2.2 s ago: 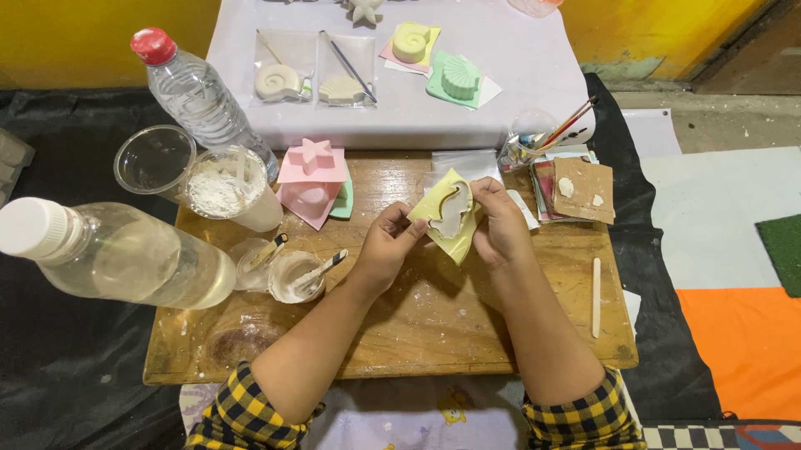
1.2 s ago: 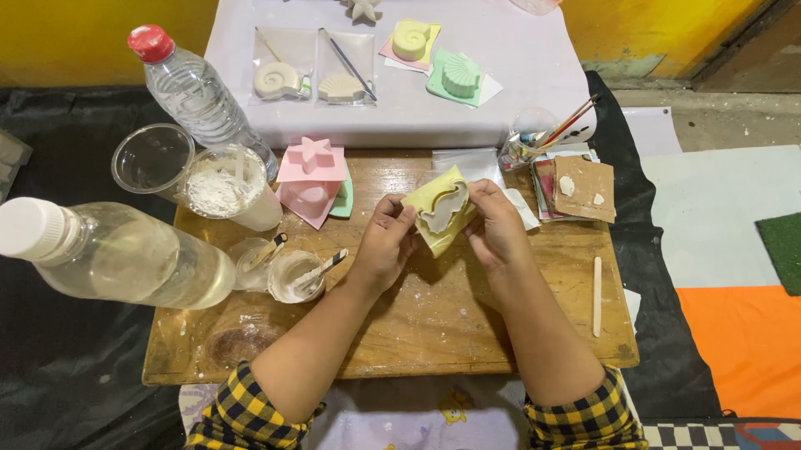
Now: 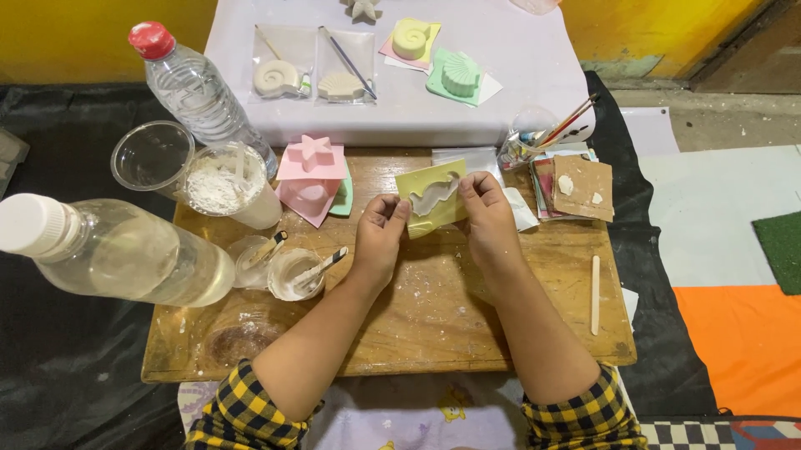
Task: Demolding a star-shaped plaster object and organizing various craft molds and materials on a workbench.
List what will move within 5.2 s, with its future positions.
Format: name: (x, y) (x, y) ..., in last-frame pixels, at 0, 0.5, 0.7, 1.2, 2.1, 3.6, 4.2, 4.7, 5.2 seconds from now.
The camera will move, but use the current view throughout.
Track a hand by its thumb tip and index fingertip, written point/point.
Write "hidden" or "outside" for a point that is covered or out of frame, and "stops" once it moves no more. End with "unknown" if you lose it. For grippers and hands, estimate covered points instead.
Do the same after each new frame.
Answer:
yellow silicone seahorse mold: (433, 198) (425, 203) (426, 201) (428, 203) (426, 204) (431, 215) (437, 221) (427, 193) (431, 196)
white plaster seahorse: (433, 195) (425, 199) (426, 198) (428, 200) (426, 200) (428, 204) (431, 202) (413, 191) (421, 201)
left hand: (405, 199)/(407, 207) (394, 195)/(400, 199) (395, 196)/(398, 201) (397, 198)/(403, 201) (395, 197)/(402, 196) (409, 211)/(423, 205) (437, 222)/(419, 178) (416, 204)/(400, 176) (401, 196)/(402, 204)
right hand: (464, 179)/(463, 187) (460, 186)/(463, 195) (462, 184)/(461, 193) (460, 185)/(462, 195) (462, 184)/(457, 193) (457, 189)/(457, 203) (452, 191)/(458, 200) (428, 210)/(438, 208) (449, 197)/(454, 205)

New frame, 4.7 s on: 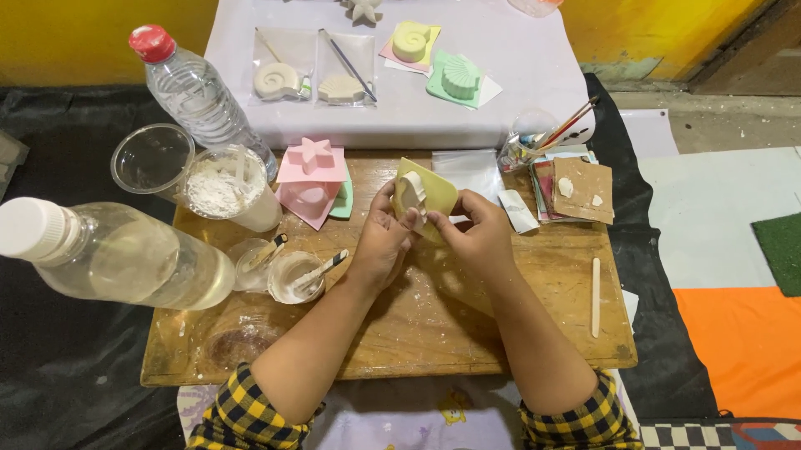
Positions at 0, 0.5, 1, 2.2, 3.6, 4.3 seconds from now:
yellow silicone seahorse mold: (427, 198) (431, 200) (436, 202) (464, 182) (293, 172) (306, 175)
white plaster seahorse: (413, 195) (421, 205) (413, 207) (415, 210) (432, 212) (432, 218)
left hand: (416, 209)/(400, 180) (401, 200)/(402, 208) (402, 201)/(408, 200) (418, 214)/(416, 189) (433, 221)/(421, 199) (406, 201)/(417, 206)
right hand: (429, 214)/(438, 212) (449, 201)/(454, 209) (452, 201)/(461, 210) (492, 181)/(495, 184) (310, 195)/(305, 185) (434, 227)/(435, 198)

